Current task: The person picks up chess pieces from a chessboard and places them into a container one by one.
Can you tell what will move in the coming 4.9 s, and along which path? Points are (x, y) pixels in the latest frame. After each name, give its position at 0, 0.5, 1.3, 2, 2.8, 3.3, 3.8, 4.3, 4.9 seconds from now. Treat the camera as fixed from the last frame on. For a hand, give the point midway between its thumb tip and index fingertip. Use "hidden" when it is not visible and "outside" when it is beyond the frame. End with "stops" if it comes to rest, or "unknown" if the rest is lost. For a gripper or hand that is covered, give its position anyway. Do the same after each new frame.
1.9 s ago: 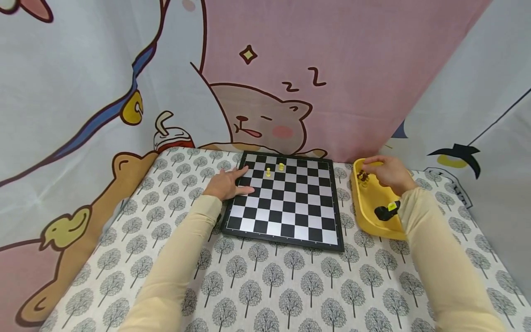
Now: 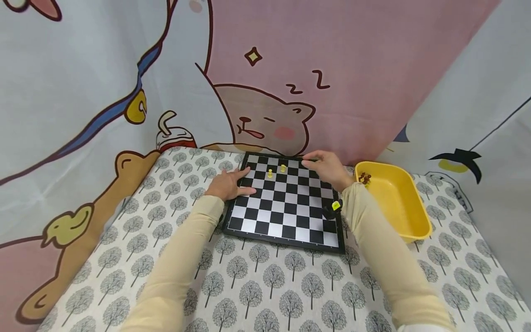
pale yellow chess piece: (283, 169) (283, 169) (283, 169) (284, 167) (284, 168) (285, 166) (287, 166) (295, 162) (311, 156)
right hand: (308, 160) (297, 162) (288, 164) (287, 167) (287, 167) (288, 165) (291, 166) (300, 162) (315, 156)

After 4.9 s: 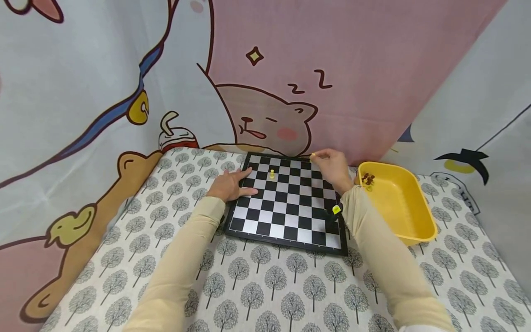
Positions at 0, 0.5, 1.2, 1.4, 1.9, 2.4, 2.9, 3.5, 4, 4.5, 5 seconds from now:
pale yellow chess piece: (313, 156) (329, 153) (352, 153) (360, 154) (377, 160) (382, 167) (381, 169) (390, 191) stops
right hand: (318, 156) (333, 155) (356, 156) (362, 156) (382, 160) (386, 166) (385, 169) (385, 170) (370, 164) (344, 162) (320, 162)

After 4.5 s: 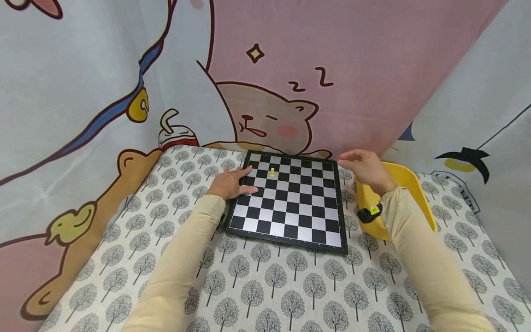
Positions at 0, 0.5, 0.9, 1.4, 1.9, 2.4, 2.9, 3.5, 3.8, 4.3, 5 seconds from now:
pale yellow chess pawn: (272, 172) (272, 172) (272, 172) (272, 172) (272, 172) (273, 170) (272, 171) (273, 170) (276, 170) (286, 166) (303, 160)
right hand: (344, 160) (320, 161) (302, 163) (284, 166) (277, 168) (276, 170) (275, 171) (276, 171) (278, 171) (289, 167) (306, 161)

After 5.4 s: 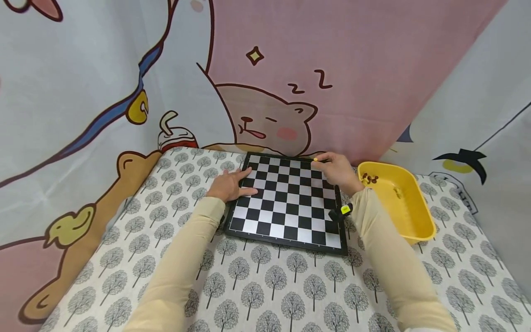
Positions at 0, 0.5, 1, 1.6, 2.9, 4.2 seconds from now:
pale yellow chess pawn: (315, 160) (333, 156) (357, 157) (376, 164) (376, 176) hidden
right hand: (319, 161) (336, 159) (359, 159) (378, 165) (380, 176) (380, 176)

